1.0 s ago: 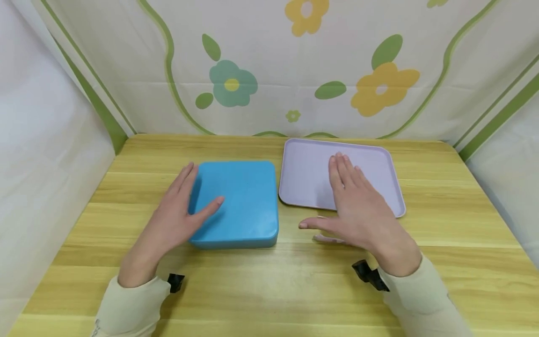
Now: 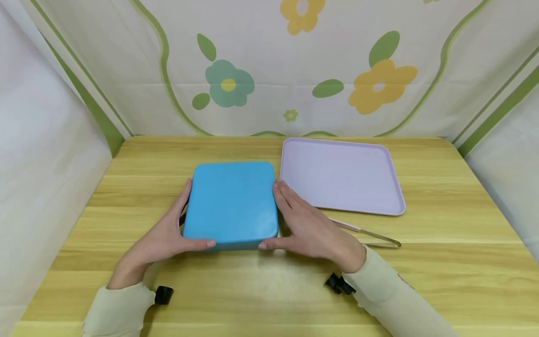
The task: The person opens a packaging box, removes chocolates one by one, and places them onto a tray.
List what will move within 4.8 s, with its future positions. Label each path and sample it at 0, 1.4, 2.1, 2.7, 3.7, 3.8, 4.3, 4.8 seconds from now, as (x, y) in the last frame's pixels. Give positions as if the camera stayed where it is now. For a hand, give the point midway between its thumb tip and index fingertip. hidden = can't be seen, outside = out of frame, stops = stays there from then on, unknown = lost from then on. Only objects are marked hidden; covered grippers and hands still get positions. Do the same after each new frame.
left hand: (199, 208) (196, 214) (196, 212) (196, 213) (196, 213) (195, 212) (195, 210) (189, 184)
right hand: (265, 215) (264, 220) (263, 218) (263, 221) (263, 218) (263, 217) (262, 214) (261, 187)

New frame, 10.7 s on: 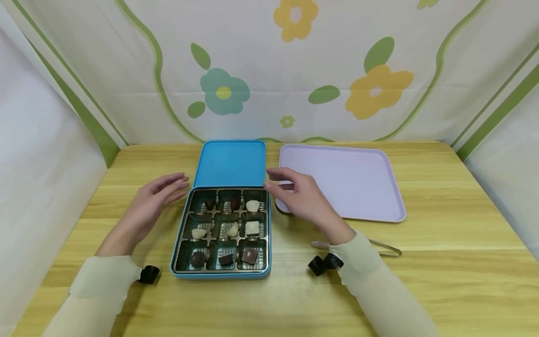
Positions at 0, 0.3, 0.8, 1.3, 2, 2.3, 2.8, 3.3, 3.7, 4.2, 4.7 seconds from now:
pink-tipped metal tongs: (376, 247) (376, 247) (376, 247) (376, 247) (376, 247) (376, 247) (376, 247) (376, 247) (376, 247) (355, 244) (353, 242)
left hand: (179, 177) (174, 201) (180, 230) (183, 238) (184, 245) stops
right hand: (265, 178) (293, 193) (357, 221) (367, 229) (366, 230) (366, 231) (365, 232) (366, 234) (366, 236) (360, 247) (358, 247)

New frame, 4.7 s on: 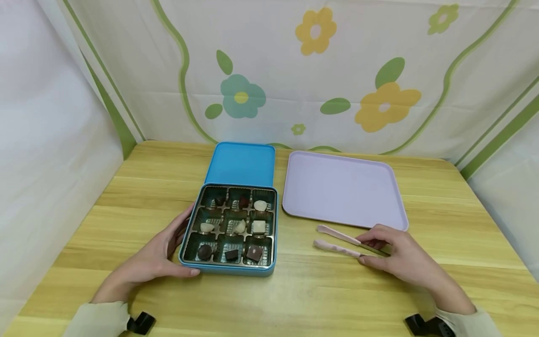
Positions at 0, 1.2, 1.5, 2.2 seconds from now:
pink-tipped metal tongs: (355, 247) (306, 192) (298, 195) (277, 196)
right hand: (358, 253) (311, 197) (303, 197) (281, 198)

